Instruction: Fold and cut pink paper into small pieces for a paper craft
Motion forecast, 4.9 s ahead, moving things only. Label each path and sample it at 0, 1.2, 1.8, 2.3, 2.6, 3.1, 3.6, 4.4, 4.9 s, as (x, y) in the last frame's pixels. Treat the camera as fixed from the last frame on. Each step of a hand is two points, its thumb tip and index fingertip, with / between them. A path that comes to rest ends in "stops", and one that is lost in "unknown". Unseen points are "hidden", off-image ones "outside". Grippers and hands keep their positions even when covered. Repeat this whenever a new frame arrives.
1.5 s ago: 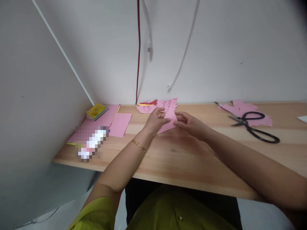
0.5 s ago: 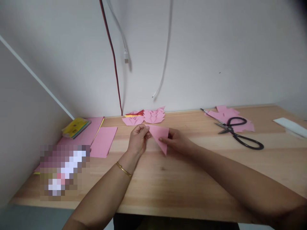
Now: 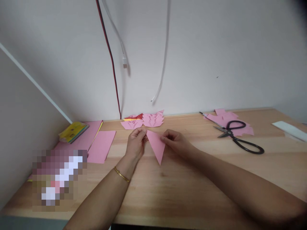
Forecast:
folded pink paper: (157, 144) (156, 138) (159, 139) (161, 135) stops
left hand: (148, 130)/(147, 132) (153, 131)/(160, 137) (161, 141)/(162, 145) (159, 138)/(157, 136) (158, 137)/(157, 134) (158, 137)/(158, 136) (158, 137)/(158, 135) (158, 136)/(158, 136) (158, 137)/(158, 137)
right hand: (161, 138)/(164, 142) (168, 136)/(164, 137) (162, 140)/(161, 139) (165, 132)/(165, 136) stops

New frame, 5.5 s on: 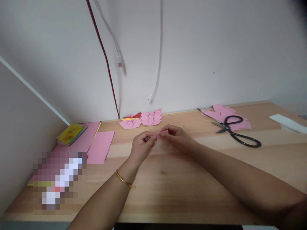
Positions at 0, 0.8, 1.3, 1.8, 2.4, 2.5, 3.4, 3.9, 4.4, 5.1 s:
folded pink paper: (161, 135) (161, 137) (161, 138) (161, 136) (162, 146) (161, 147) (155, 139) (159, 142) (158, 140) (150, 134)
left hand: (157, 136)/(157, 137) (156, 137)/(154, 140) (155, 137)/(153, 140) (156, 137)/(154, 139) (160, 141)/(160, 143) (160, 142)/(162, 144) (150, 132)/(149, 136) (159, 140)/(161, 139) (153, 138)/(152, 142) (146, 132)/(144, 135)
right hand: (162, 135)/(162, 136) (165, 133)/(164, 136) (167, 130)/(170, 133) (165, 131)/(166, 134) (160, 142)/(164, 144) (159, 143)/(163, 145) (161, 135)/(162, 137) (164, 141)/(162, 141) (168, 137)/(169, 138) (169, 130)/(169, 130)

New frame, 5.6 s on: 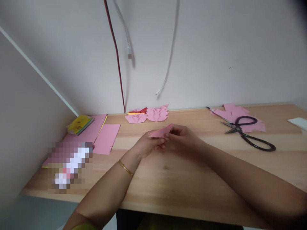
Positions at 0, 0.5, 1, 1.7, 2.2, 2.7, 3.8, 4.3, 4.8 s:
left hand: (166, 140)/(166, 134) (161, 131)/(158, 134) (163, 133)/(161, 135) (156, 126)/(155, 132) (159, 128)/(157, 135) (165, 137)/(163, 138) (166, 136)/(165, 137) (165, 135)/(164, 134) (155, 127)/(154, 131)
right hand: (166, 135)/(164, 137) (165, 135)/(163, 135) (164, 134)/(165, 134) (168, 128)/(167, 134) (170, 126)/(170, 133) (167, 138)/(165, 136) (167, 135)/(163, 135) (164, 138)/(160, 138) unknown

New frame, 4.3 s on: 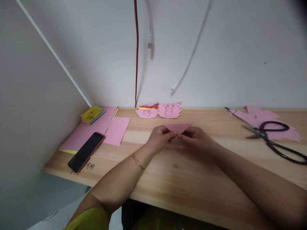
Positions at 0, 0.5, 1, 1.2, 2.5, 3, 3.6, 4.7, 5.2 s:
folded pink paper: (178, 128) (179, 128) (178, 128) (177, 126) (174, 127) (172, 128) (171, 128) (169, 128) (168, 127)
left hand: (178, 133)/(177, 132) (168, 123)/(166, 127) (177, 133)/(176, 135) (176, 133)/(175, 133) (172, 125)/(171, 127) (174, 129)/(173, 128) (171, 125)/(172, 125) (177, 132)/(175, 132) (176, 131)/(173, 131)

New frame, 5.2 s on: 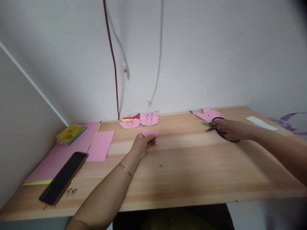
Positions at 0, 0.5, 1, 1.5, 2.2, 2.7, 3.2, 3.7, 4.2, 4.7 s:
black-handled scissors: (219, 128) (226, 125) (175, 137) (175, 140) stops
left hand: (156, 135)/(155, 136) (155, 134)/(154, 134) (154, 133)/(156, 132) (158, 135)/(160, 134) (158, 135)/(159, 135) (158, 135)/(160, 135) (159, 136)/(160, 135) (160, 137)/(162, 136) (161, 138)/(162, 137) (157, 134)/(157, 134)
right hand: (221, 129)/(213, 125) (216, 129)/(215, 116) (171, 145)/(165, 133) (172, 147)/(164, 137) (173, 146)/(166, 140) (170, 151)/(165, 139) (170, 148)/(165, 141) (169, 154)/(164, 139) (169, 151)/(166, 143) (170, 147)/(166, 141)

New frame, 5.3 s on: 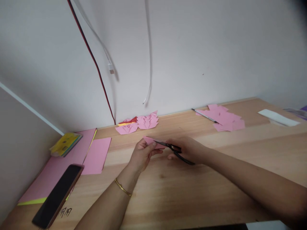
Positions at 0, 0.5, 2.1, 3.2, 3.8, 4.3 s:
folded pink paper: (152, 142) (152, 142) (143, 137) (144, 136) (147, 137) (150, 138)
black-handled scissors: (174, 149) (173, 149) (275, 135) (229, 126) stops
left hand: (157, 143)/(157, 142) (158, 144)/(159, 142) (146, 137)/(145, 135) (147, 137)/(146, 134) (151, 140)/(149, 136) (149, 135)/(151, 137)
right hand: (168, 158)/(164, 146) (168, 161)/(163, 146) (269, 141)/(266, 128) (192, 141)/(193, 145) (210, 151)/(216, 155) (153, 136)/(156, 140)

